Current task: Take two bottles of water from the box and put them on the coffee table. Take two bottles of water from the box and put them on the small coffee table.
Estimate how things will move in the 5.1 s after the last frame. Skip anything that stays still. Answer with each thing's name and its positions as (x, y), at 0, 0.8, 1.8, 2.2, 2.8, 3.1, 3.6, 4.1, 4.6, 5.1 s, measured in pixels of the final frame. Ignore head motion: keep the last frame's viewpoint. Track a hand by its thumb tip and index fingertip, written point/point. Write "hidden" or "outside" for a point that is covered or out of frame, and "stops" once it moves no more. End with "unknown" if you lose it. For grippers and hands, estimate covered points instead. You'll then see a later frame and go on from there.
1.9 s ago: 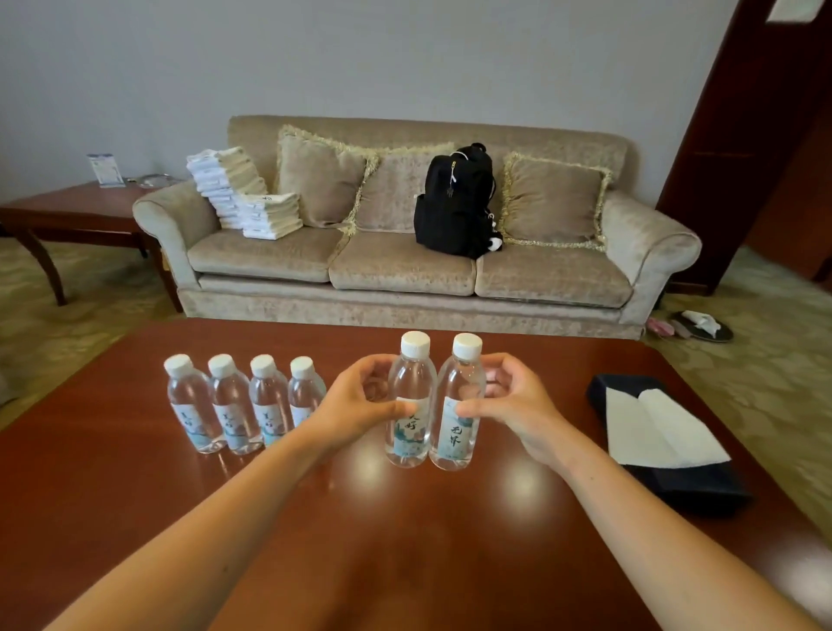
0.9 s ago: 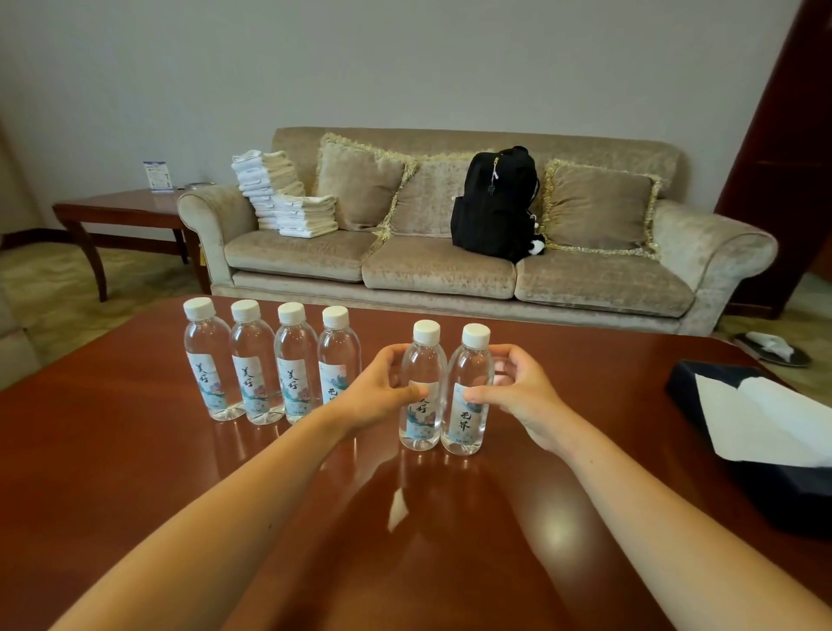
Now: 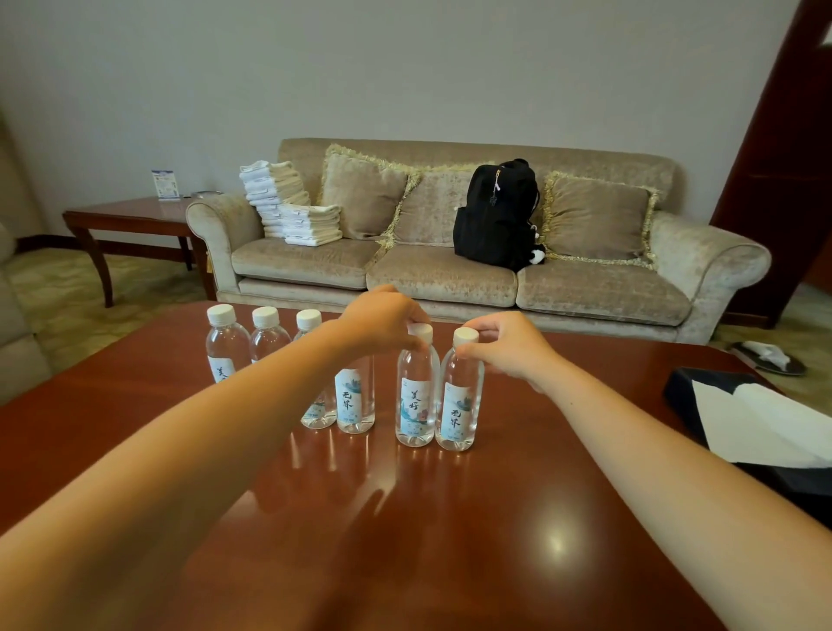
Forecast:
clear water bottle with white cap, 美好 label: (417, 388) (393, 382) (395, 379) (395, 379) (395, 379) (395, 379) (395, 379) (395, 379) hidden hidden
clear water bottle with white cap, 无界 label: (460, 392) (435, 385) (438, 382) (438, 382) (438, 382) (438, 382) (438, 382) (438, 382) hidden hidden
left hand: (431, 346)/(427, 318) (403, 341)/(402, 310) (407, 518)/(395, 479) (406, 517)/(393, 481) (433, 499)/(401, 439) (586, 265)/(503, 241) unknown
right hand: (454, 352)/(454, 337) (429, 342)/(428, 327) (424, 516)/(436, 465) (425, 517)/(438, 473) (499, 503)/(505, 433) (664, 252)/(634, 229) unknown

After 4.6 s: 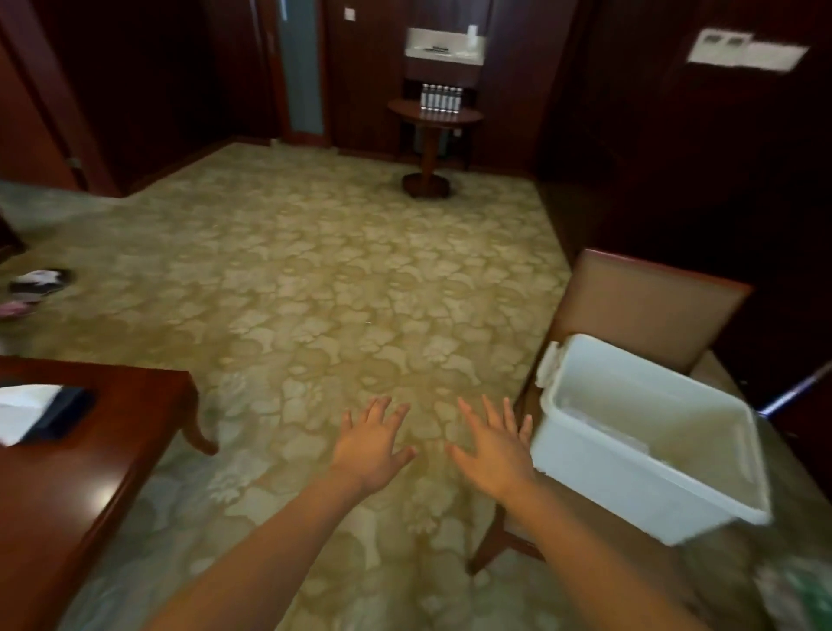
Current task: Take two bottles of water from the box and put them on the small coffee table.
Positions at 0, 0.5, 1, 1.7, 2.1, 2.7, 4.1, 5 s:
clear water bottle with white cap, 美好 label: hidden hidden hidden (551, 438) (551, 438) (552, 435) (576, 425) (588, 325)
clear water bottle with white cap, 无界 label: hidden hidden (578, 436) (578, 436) (578, 436) (581, 438) (607, 430) (615, 324)
left hand: (417, 442)/(406, 398) (580, 434)/(573, 393) (617, 390)/(619, 367) (598, 402)/(594, 390) (571, 412)/(573, 403) (560, 419)/(564, 412) (584, 427)/(594, 409) (583, 314)/(568, 305)
right hand: (446, 438)/(461, 392) (617, 439)/(635, 408) (643, 407)/(662, 390) (617, 413)/(623, 403) (592, 422)/(591, 409) (576, 434)/(574, 422) (598, 431)/(604, 426) (602, 321)/(596, 316)

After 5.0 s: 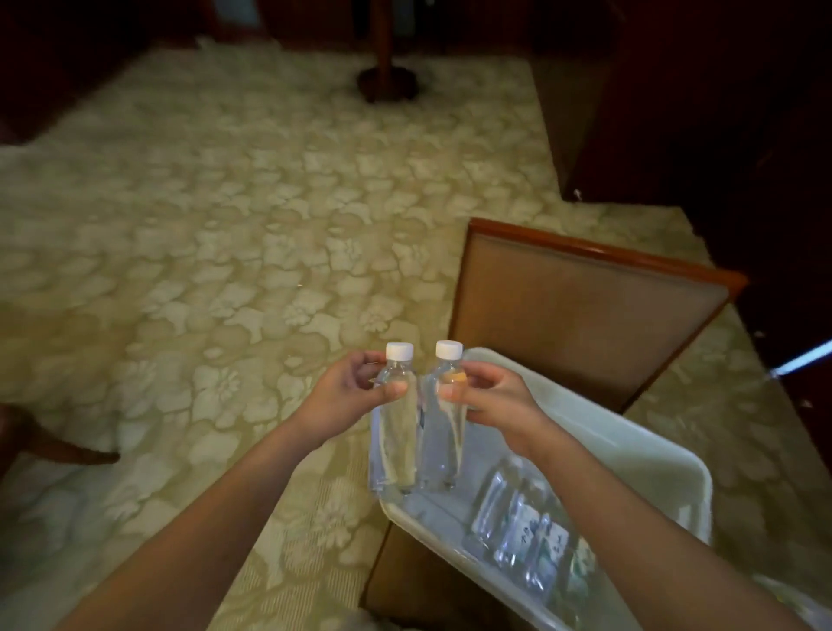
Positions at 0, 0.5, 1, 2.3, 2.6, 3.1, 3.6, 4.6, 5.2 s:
clear water bottle with white cap, 美好 label: (398, 419) outside hidden hidden hidden hidden hidden hidden hidden
clear water bottle with white cap, 无界 label: (443, 416) outside hidden hidden hidden hidden hidden hidden hidden
left hand: (401, 388)/(391, 362) outside unknown
right hand: (439, 396)/(448, 372) (106, 596)/(144, 513) unknown

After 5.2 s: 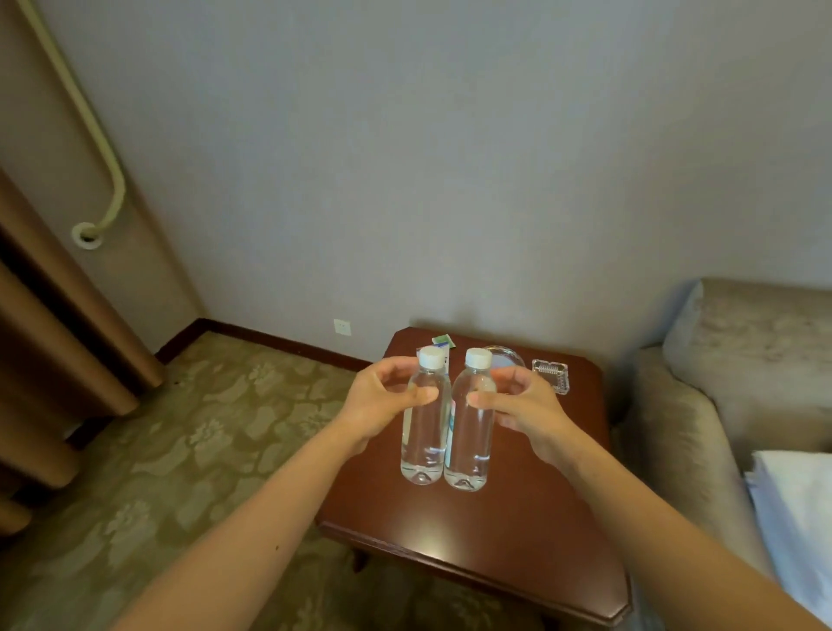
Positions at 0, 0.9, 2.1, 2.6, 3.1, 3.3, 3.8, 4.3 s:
clear water bottle with white cap, 美好 label: (425, 418) (418, 443) (422, 440) (420, 438) (417, 442) stops
clear water bottle with white cap, 无界 label: (471, 422) (443, 440) stops
left hand: (434, 395)/(425, 367) (426, 428)/(420, 408) (422, 454)/(417, 424) (428, 450)/(415, 420) (423, 449)/(410, 427) stops
right hand: (467, 404)/(481, 380) (442, 430)/(453, 411) (434, 453)/(451, 425) (444, 454)/(451, 432) (437, 453)/(454, 438) (441, 455)/(451, 437) stops

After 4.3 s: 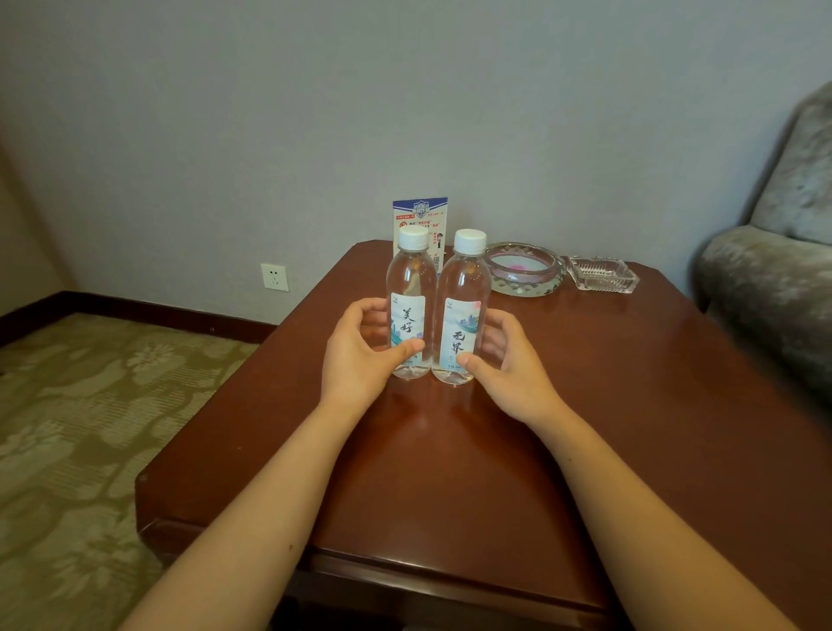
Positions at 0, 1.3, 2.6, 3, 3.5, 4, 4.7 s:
clear water bottle with white cap, 美好 label: (411, 304) (418, 283) (418, 283) hidden hidden hidden hidden
left hand: (421, 342)/(389, 303) (422, 406)/(403, 379) unknown
right hand: (464, 361)/(476, 319) (460, 415)/(479, 381) unknown

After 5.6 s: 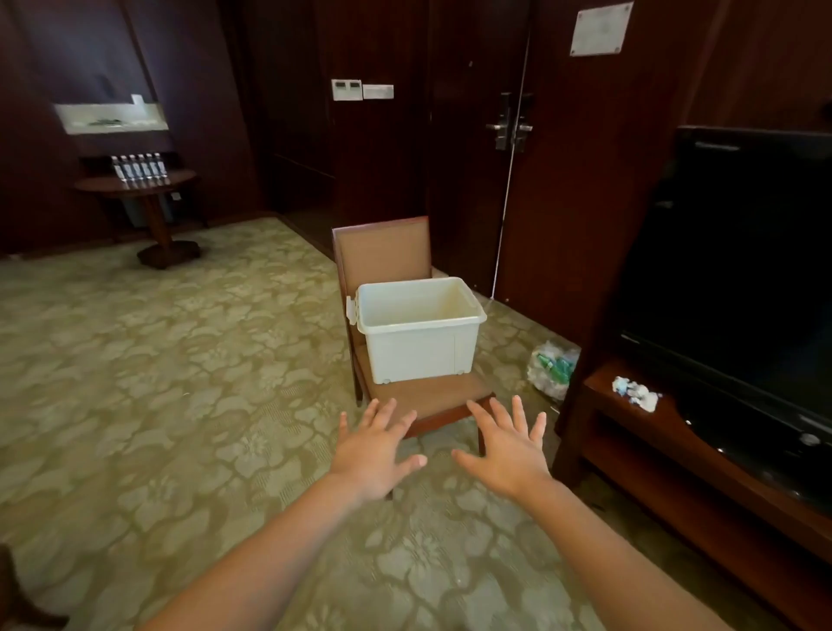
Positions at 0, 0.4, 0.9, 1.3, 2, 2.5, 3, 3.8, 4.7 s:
clear water bottle with white cap, 美好 label: hidden hidden (410, 345) (410, 345) (410, 345) (410, 351) (400, 356) (399, 331) (352, 276)
clear water bottle with white cap, 无界 label: hidden hidden (424, 343) (424, 343) (424, 343) (423, 342) (415, 344) (412, 319) (365, 265)
left hand: (426, 452)/(413, 405) (425, 331)/(410, 308) (409, 287)/(399, 274) (407, 293)/(400, 286) (412, 334)/(403, 334) (418, 339)/(405, 345) (405, 349)/(396, 346) (399, 326)/(389, 327) (353, 267)/(330, 280)
right hand: (452, 444)/(471, 393) (443, 322)/(450, 295) (426, 282)/(431, 268) (425, 292)/(430, 284) (422, 336)/(422, 331) (418, 346)/(417, 343) (412, 348)/(410, 344) (408, 323)/(411, 325) (360, 276)/(352, 273)

